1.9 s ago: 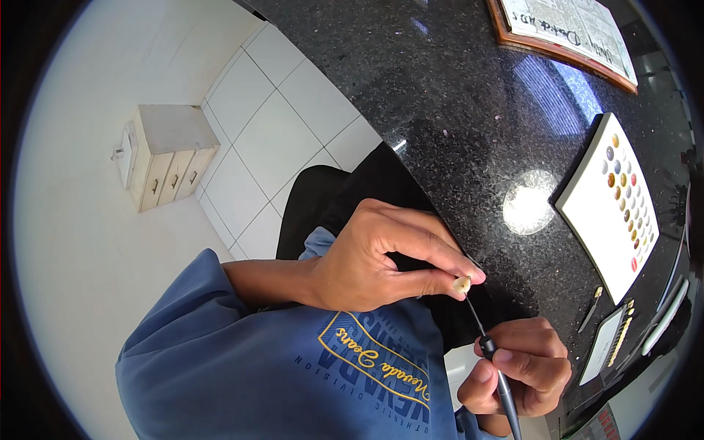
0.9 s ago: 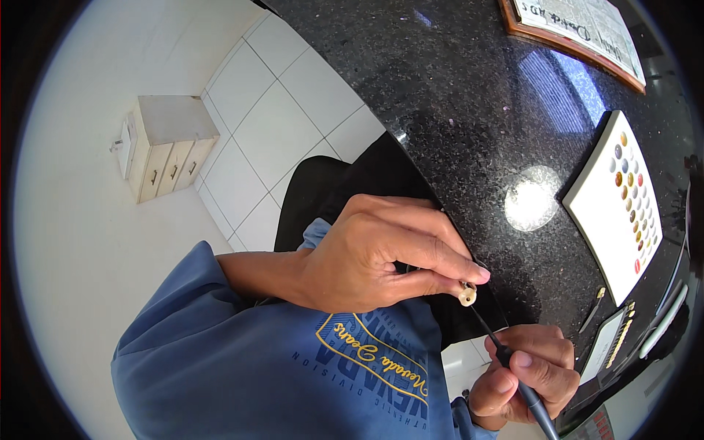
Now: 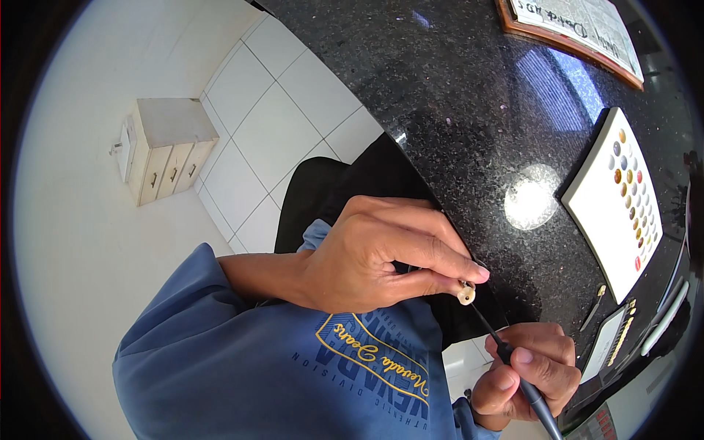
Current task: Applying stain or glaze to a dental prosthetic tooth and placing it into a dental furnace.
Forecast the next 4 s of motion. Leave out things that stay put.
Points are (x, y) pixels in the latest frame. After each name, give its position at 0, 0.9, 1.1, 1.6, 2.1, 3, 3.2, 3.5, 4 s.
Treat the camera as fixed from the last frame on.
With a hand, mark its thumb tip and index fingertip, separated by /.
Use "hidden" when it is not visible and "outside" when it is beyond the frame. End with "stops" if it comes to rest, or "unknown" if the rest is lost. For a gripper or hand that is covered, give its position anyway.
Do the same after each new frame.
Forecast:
ivory dental crown: (466, 296) (445, 278) stops
dark fine-tipped brush: (527, 387) (495, 375) (497, 377) (497, 382) stops
left hand: (461, 293)/(486, 273) (455, 281)/(471, 269) (455, 283)/(472, 271) (455, 282)/(471, 268) (455, 287)/(470, 267) (454, 284)/(471, 267) (451, 282)/(468, 266) (451, 280)/(468, 268) (453, 287)/(472, 272)
right hand: (489, 376)/(522, 351) (464, 350)/(502, 347) (465, 352)/(503, 349) (460, 361)/(505, 358) (457, 360)/(501, 357) (461, 359)/(496, 355) (461, 359)/(496, 353) (458, 357)/(492, 354) (461, 360)/(498, 356)

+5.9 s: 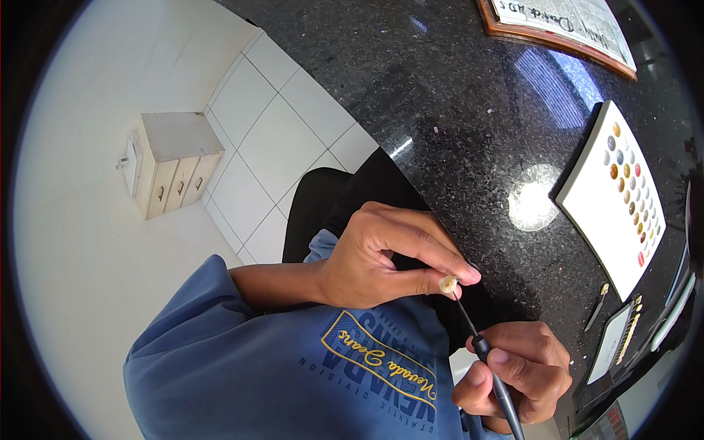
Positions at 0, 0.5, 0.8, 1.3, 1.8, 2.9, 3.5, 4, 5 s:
ivory dental crown: hidden (447, 284) (445, 285) (438, 279) hidden (595, 363) (627, 331) (629, 326) (633, 316)
dark fine-tipped brush: (497, 382) (500, 382) (500, 379) (586, 408) (688, 215) (659, 213) stops
steel locking forceps: hidden hidden hidden hidden (401, 292) (546, 384) (590, 361) (594, 368) (599, 352)
bent-tip metal tweezers: hidden hidden hidden hidden hidden (648, 313) (606, 364) (599, 352) (620, 372)
right hand: (465, 358)/(498, 353) (467, 358)/(503, 352) (468, 355)/(503, 348) (569, 406)/(600, 379) (668, 253)/(677, 238) (639, 337)/(642, 333) (606, 373)/(615, 374) (603, 361)/(615, 366) (609, 381)/(623, 375)

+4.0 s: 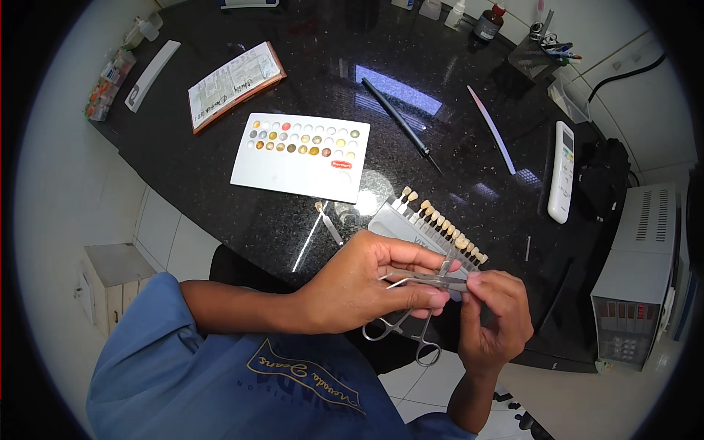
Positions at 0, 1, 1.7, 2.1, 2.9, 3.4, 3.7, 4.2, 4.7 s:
ivory dental crown: (446, 231) (456, 220) (364, 259) (349, 275) (335, 284) (326, 291) (320, 293) stops
steel locking forceps: (429, 299) (438, 282) (361, 313) (327, 325) (335, 318) (323, 327) (314, 329) stops
bent-tip metal tweezers: (431, 280) (547, 284) (515, 264) (440, 304) (443, 285) hidden hidden hidden hidden
left hand: (439, 298)/(454, 267) (450, 271)/(451, 254) (361, 320)/(378, 293) (332, 309)/(352, 296) (332, 312)/(347, 317) (321, 323)/(337, 320) (315, 325)/(330, 323) stops
right hand: (463, 287)/(473, 282) (541, 303)/(554, 284) (519, 285)/(520, 263) (452, 317)/(455, 296) (458, 302)/(461, 287) (406, 295)/(396, 282) (397, 286)/(385, 277) (411, 268)/(409, 266) (411, 289)/(408, 283)

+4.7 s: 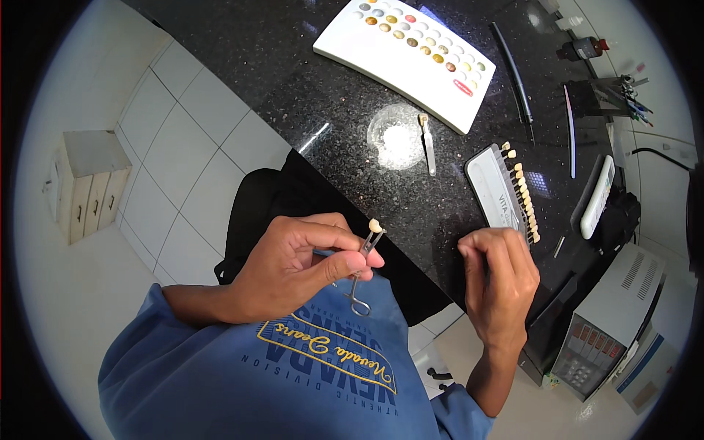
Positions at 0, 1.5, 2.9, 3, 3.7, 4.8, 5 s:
ivory dental crown: (375, 225) (486, 257) (419, 284) (415, 287) (509, 251) (500, 275) (483, 263)
steel locking forceps: (359, 267) (480, 323) (399, 322) (394, 323) (463, 260) (449, 268) (435, 251)
bent-tip metal tweezers: hidden (513, 239) (515, 243) (515, 248) (546, 272) (542, 307) (528, 301)
left hand: (362, 261)/(374, 265) (480, 295)/(484, 299) (404, 317)/(409, 313) (396, 328)/(405, 321) (448, 263)/(477, 247) (442, 272)/(460, 260) (426, 247)/(446, 244)
right hand: (469, 247)/(475, 240) (518, 279)/(521, 287) (509, 289)/(524, 285) (511, 285)/(530, 280) (545, 291)/(547, 275) (548, 318)/(563, 296) (541, 320)/(558, 299)

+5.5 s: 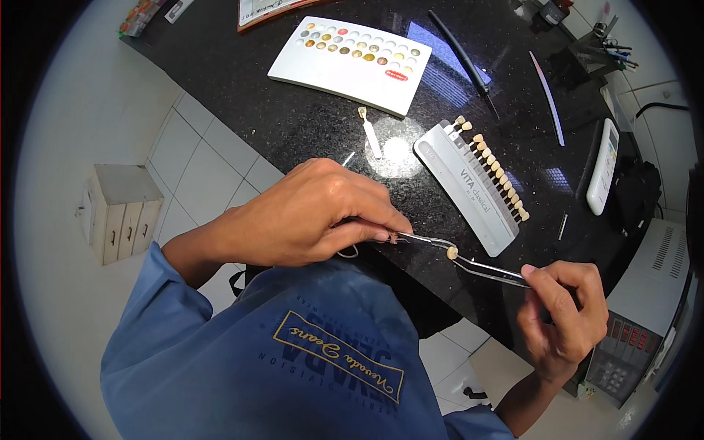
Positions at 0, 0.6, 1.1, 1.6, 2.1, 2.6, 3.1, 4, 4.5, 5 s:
ivory dental crown: (452, 253) (453, 246) (461, 237) (573, 224) (600, 263) (594, 282) (594, 287) (544, 261) stops
steel locking forceps: (393, 236) (391, 236) (396, 234) (510, 114) (530, 155) (509, 130) stops
bent-tip metal tweezers: (506, 276) (504, 265) (510, 252) (581, 260) (582, 291) (574, 306) (571, 314) (531, 296) (525, 294) (525, 293)
left hand: (385, 234)/(408, 231) (386, 237)/(400, 230) (370, 242)/(371, 229) (495, 112)/(496, 105) (517, 173)/(529, 165) (457, 259)/(465, 255) (469, 254)/(467, 248) (554, 259)/(561, 252) (552, 262)/(559, 255) (538, 264)/(561, 260)
right hand: (529, 299)/(534, 267) (530, 287)/(534, 258) (534, 265)/(534, 246) (577, 273)/(580, 257) (579, 307)/(570, 290) (573, 317)/(563, 303) (572, 320)/(564, 307) (533, 310)/(520, 292) (528, 308)/(512, 288) (527, 307)/(512, 287)

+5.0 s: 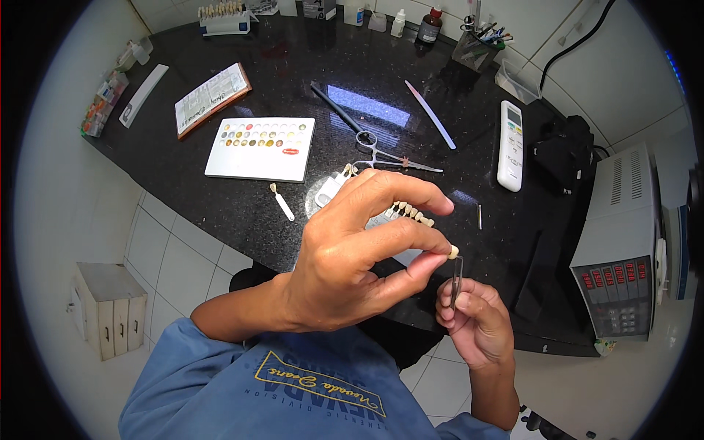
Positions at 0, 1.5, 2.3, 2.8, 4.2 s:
ivory dental crown: (453, 252) (496, 255) (319, 263) (272, 267) (276, 276)
dark fine-tipped brush: (343, 115) (343, 115) (343, 115) (372, 43) (352, 161)
bent-tip metal tweezers: (455, 287) (459, 285) (301, 298) (261, 289) (264, 288)
left hand: (425, 256)/(438, 243) (452, 276)/(471, 279) (296, 294)/(320, 293) (262, 286)/(273, 284) (260, 290)/(278, 280)
right hand: (461, 298)/(442, 286) (468, 301)/(441, 296) (363, 109)/(360, 89) (364, 53)/(374, 52) (333, 165)/(346, 161)

